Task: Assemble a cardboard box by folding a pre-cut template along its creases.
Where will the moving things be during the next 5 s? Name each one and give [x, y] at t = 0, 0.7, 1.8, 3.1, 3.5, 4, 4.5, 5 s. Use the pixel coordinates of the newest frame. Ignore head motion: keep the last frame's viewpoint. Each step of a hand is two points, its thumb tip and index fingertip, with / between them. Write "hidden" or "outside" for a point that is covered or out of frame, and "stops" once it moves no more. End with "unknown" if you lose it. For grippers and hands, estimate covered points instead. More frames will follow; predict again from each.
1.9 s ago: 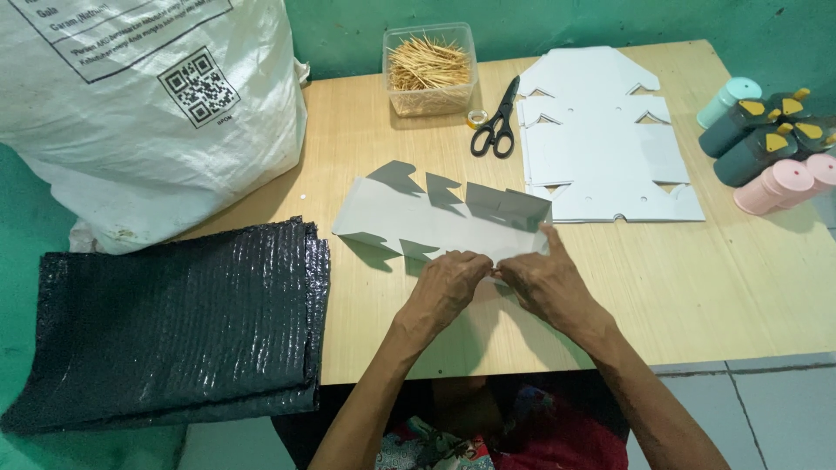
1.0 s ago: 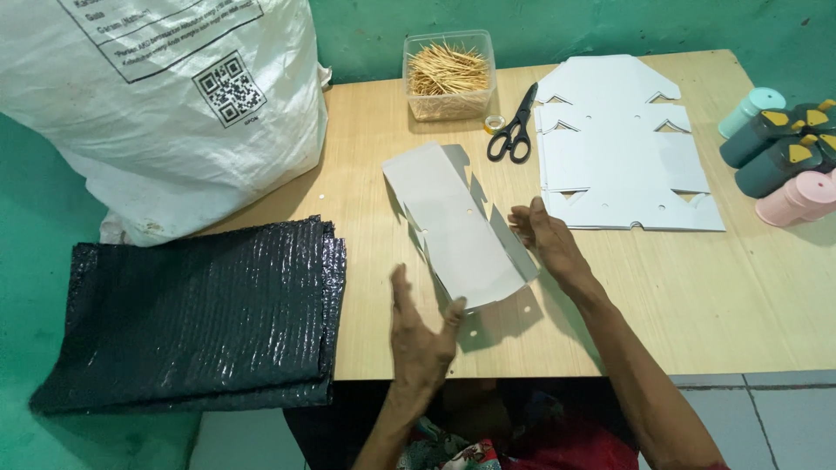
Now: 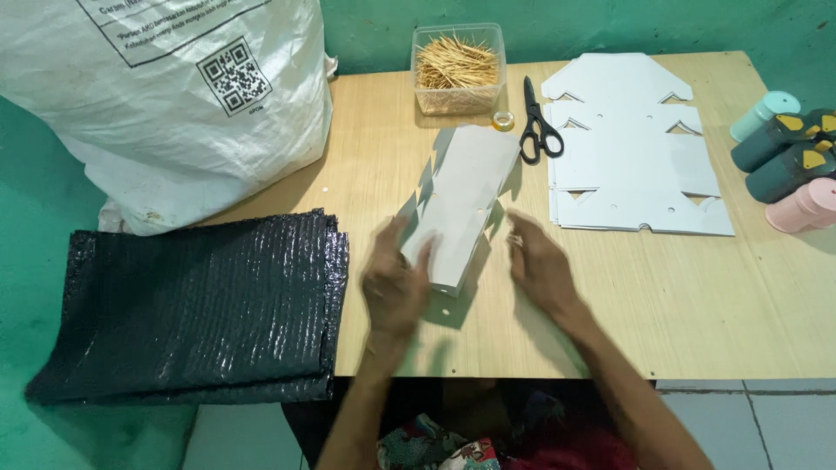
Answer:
white and grey folding cardboard box: [460, 209] [445, 205] [485, 230] [479, 218] [482, 212] [473, 202] [473, 200] [448, 180]
left hand: [440, 241]/[408, 216] [382, 264]/[395, 247] [414, 253]/[420, 256] [413, 254]/[410, 263] [419, 253]/[424, 258] [416, 262]/[419, 246] [409, 250]/[412, 244] [437, 270]/[445, 262]
right hand: [514, 241]/[511, 213] [481, 236]/[484, 235] [493, 273]/[488, 274] [435, 262]/[430, 259] [446, 248]/[442, 251] [432, 243]/[435, 244] [432, 238]/[432, 247] [446, 254]/[432, 227]

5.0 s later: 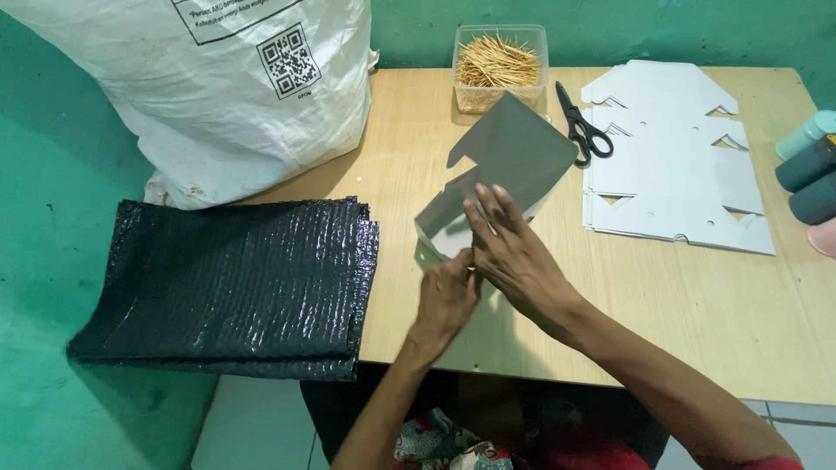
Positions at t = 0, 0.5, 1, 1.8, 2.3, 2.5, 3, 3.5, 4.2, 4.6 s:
white and grey folding cardboard box: [492, 180] [502, 191] [514, 214] [537, 209] [527, 214] [525, 216] [529, 214] [530, 212] [525, 208] [525, 207]
left hand: [473, 269]/[481, 261] [440, 217]/[426, 195] [530, 318]/[527, 279] [528, 270]/[539, 254] [521, 265]/[519, 263] [519, 264]/[518, 265] [524, 262]/[523, 268] [535, 257]/[531, 258] [527, 258]/[521, 265] [531, 258]/[521, 260]
right hand: [486, 254]/[474, 225] [481, 284]/[473, 254] [610, 244]/[570, 210] [572, 257]/[558, 251] [568, 256]/[554, 248] [568, 258]/[553, 250] [568, 258]/[553, 251] [571, 261]/[557, 256] [567, 262]/[556, 263] [554, 263]/[547, 244]

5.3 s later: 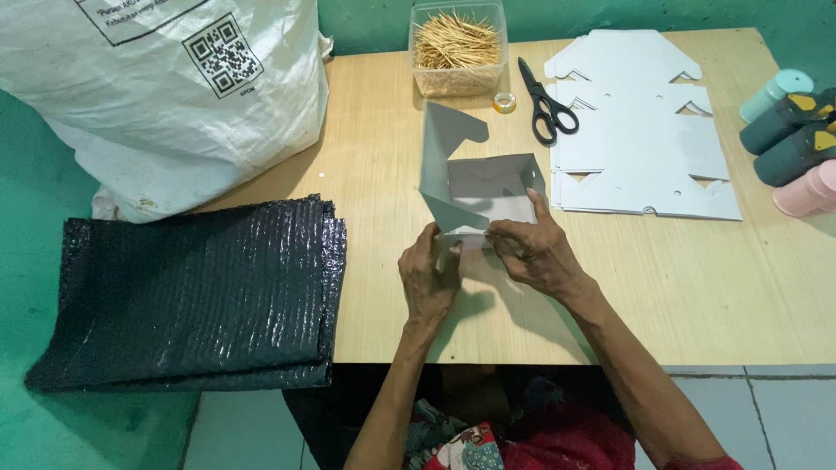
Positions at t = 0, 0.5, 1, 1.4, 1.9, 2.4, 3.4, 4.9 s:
white and grey folding cardboard box: [477, 185] [482, 186] [476, 186] [479, 175] [508, 172] [510, 175] [521, 168] [501, 181]
left hand: [460, 245]/[444, 224] [460, 244]/[451, 227] [464, 238]/[452, 229] [462, 236]/[451, 222] [476, 250]/[445, 217] [503, 260]/[472, 242] [504, 267]/[484, 252] [453, 227]/[431, 202]
right hand: [494, 239]/[491, 235] [492, 239]/[489, 233] [500, 237]/[486, 224] [488, 239]/[482, 223] [482, 226]/[459, 217] [466, 217]/[475, 220] [479, 216]/[488, 220] [475, 188]/[484, 208]

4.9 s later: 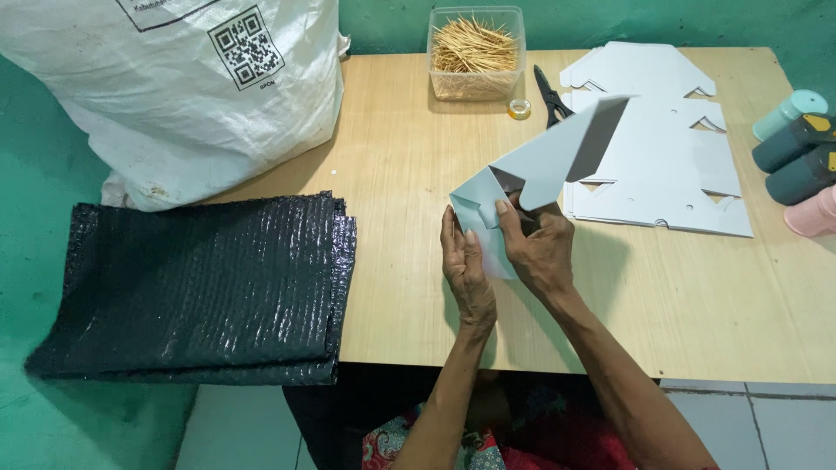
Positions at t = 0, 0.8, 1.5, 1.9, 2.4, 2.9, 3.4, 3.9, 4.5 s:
white and grey folding cardboard box: [522, 187] [520, 189] [518, 201] [525, 204] [504, 195] stops
left hand: [471, 230]/[449, 204] [466, 239]/[451, 215] [470, 236]/[444, 214] [476, 236]/[445, 215] [452, 228]/[435, 210] [449, 221]/[447, 210] [442, 223]/[451, 220] [443, 224]/[445, 229] [459, 229]/[459, 239]
right hand: [497, 193]/[504, 213] [481, 209]/[517, 187] [486, 209]/[503, 194] [493, 230]/[501, 219] [474, 227]/[464, 240] [461, 245]/[458, 248] [461, 221]/[462, 244] [460, 227]/[466, 245] [462, 228]/[472, 244]

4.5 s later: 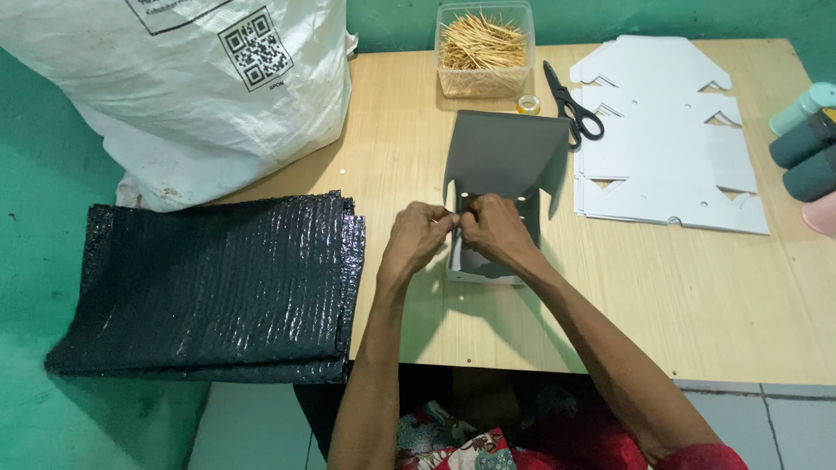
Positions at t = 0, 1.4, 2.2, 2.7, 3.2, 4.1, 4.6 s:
white and grey folding cardboard box: [500, 191] [503, 178] [508, 180] [507, 178] [513, 185] [522, 175] [519, 175]
left hand: [458, 221]/[459, 231] [467, 220]/[463, 194] [474, 223]/[467, 202] [476, 227]/[469, 206] [491, 241]/[472, 245] [502, 224]/[507, 225] [492, 221]/[498, 221]
right hand: [461, 220]/[470, 236] [495, 227]/[497, 220] [505, 221]/[499, 219] [508, 223]/[507, 233] [520, 242]/[505, 216] [549, 226]/[539, 222] [549, 226]/[541, 225]

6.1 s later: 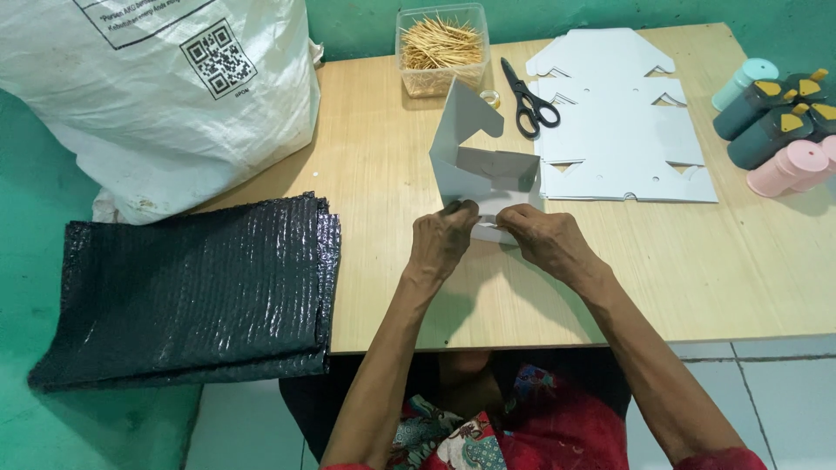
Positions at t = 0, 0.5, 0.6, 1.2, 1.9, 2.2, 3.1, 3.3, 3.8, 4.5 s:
white and grey folding cardboard box: [481, 174] [478, 171] [480, 171] [483, 172] [485, 173] [482, 167] [452, 185] [451, 183] [438, 179] [366, 150]
left hand: [474, 212]/[468, 227] [473, 215]/[466, 229] [472, 215]/[468, 229] [445, 237]/[435, 236] [447, 226]/[445, 201] [450, 227]/[435, 202] [437, 211]/[411, 184] [434, 205]/[441, 197] [408, 196]/[410, 186] [374, 212]/[319, 206]
right hand: [508, 222]/[503, 222] [497, 232]/[496, 194] [495, 229]/[492, 200] [490, 218]/[480, 213] [493, 223]/[494, 225] [496, 240]/[488, 219] [509, 201]/[521, 180] [492, 208]/[496, 196] [460, 226]/[483, 187] [386, 208]/[412, 151]

